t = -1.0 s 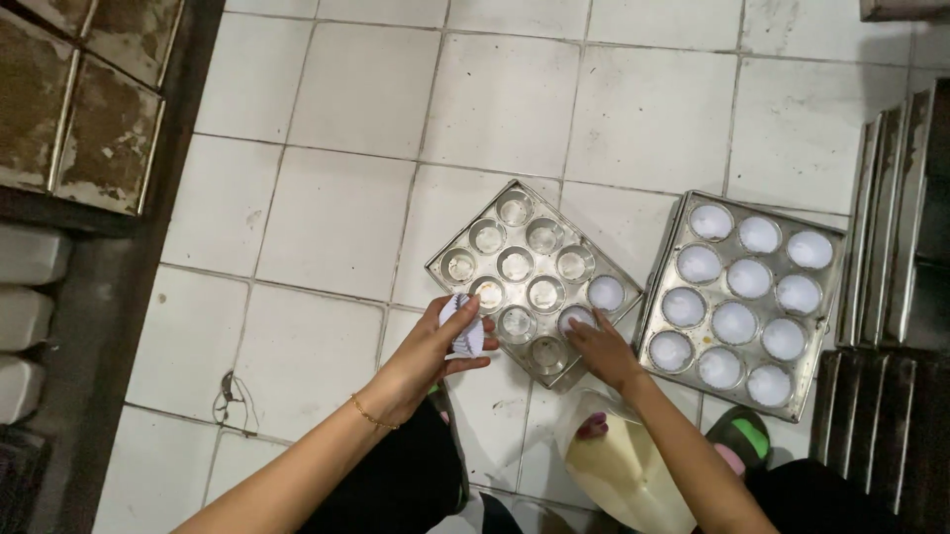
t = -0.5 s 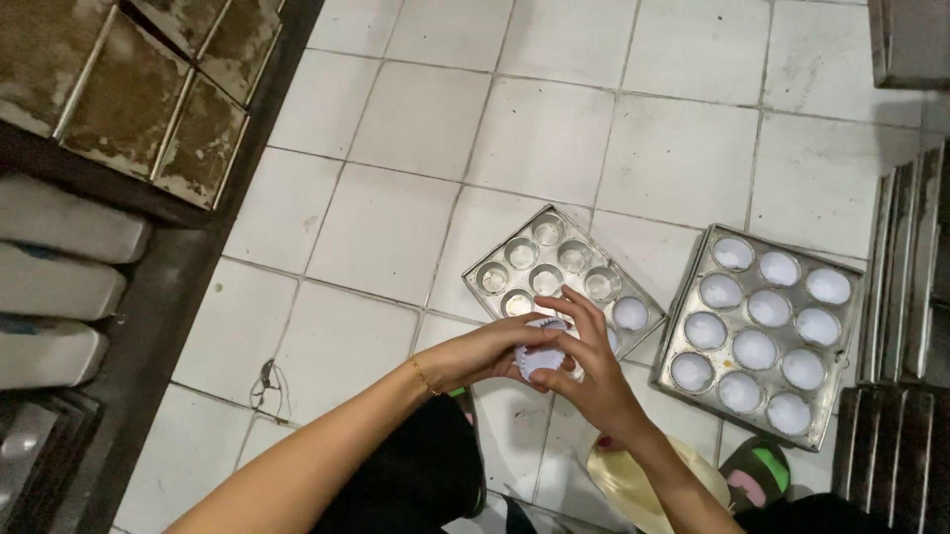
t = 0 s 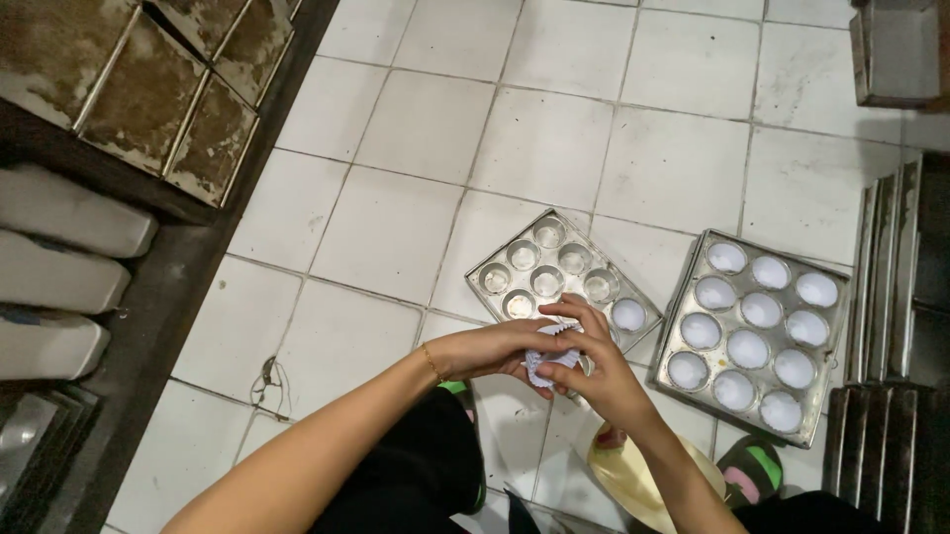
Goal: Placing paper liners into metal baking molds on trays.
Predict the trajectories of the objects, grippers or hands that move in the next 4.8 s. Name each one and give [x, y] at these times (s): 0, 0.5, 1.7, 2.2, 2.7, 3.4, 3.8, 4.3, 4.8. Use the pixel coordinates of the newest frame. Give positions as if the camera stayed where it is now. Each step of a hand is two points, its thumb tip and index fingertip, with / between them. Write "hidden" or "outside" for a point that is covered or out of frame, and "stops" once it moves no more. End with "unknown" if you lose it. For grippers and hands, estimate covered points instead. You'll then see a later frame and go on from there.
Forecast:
stack of white paper liners: [551, 353] [543, 324] [495, 297] [504, 306] [539, 344] [539, 332] [531, 322] [472, 294] [508, 307]
white paper liner: hidden [568, 319] [574, 359] stops
white paper liner: hidden hidden hidden hidden hidden hidden [561, 318] [550, 336] [544, 323]
left hand: [562, 338]/[581, 356] [557, 312]/[568, 296] [508, 276]/[510, 277] [504, 276]/[509, 281] [546, 328]/[549, 300] [553, 327]/[535, 277] [551, 323]/[558, 287] [487, 273]/[469, 272] [504, 283]/[491, 274]
right hand: [539, 374]/[546, 357] [573, 349]/[579, 343] [568, 381]/[568, 366] [561, 380]/[563, 361] [516, 367]/[525, 345] [544, 347]/[545, 334] [565, 327]/[558, 316] [552, 355]/[545, 345] [558, 305]/[556, 300]

